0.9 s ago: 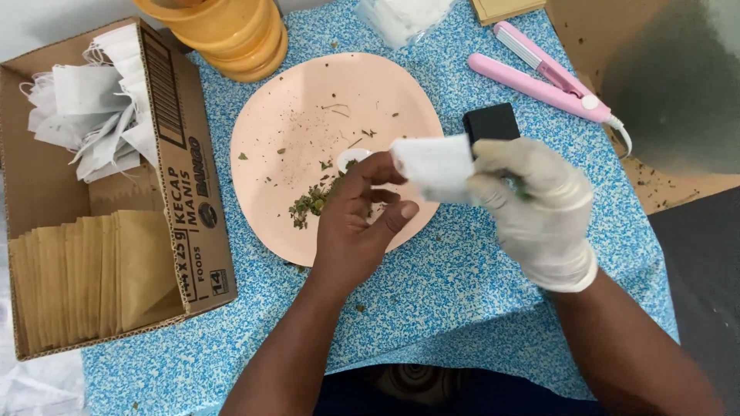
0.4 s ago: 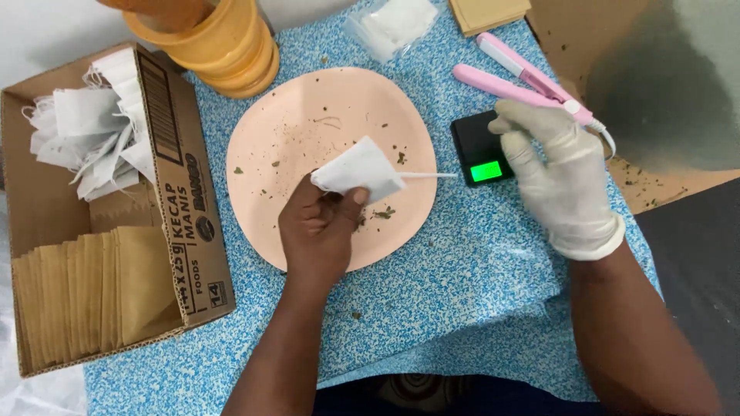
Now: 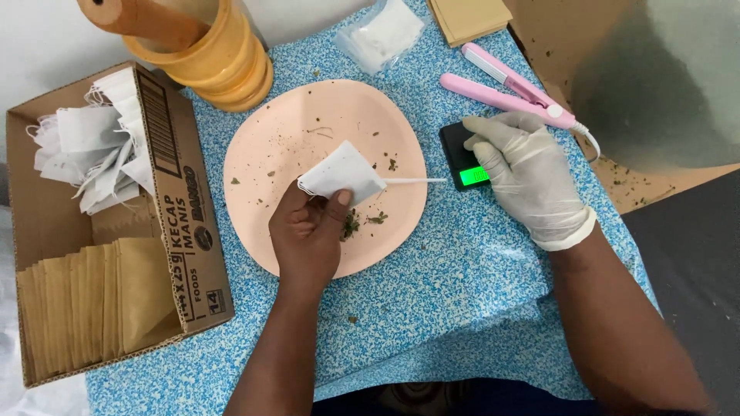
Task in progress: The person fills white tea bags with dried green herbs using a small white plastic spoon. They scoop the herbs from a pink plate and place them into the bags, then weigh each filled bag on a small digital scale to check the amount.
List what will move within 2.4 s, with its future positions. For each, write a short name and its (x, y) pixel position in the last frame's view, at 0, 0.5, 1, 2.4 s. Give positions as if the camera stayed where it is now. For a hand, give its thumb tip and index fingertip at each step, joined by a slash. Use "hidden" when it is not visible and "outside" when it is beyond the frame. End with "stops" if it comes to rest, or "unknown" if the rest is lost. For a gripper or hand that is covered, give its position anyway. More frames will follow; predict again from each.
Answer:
right hand: (477, 140)/(465, 116) (472, 143)/(464, 118) (475, 142)/(467, 118) (492, 147)/(493, 126)

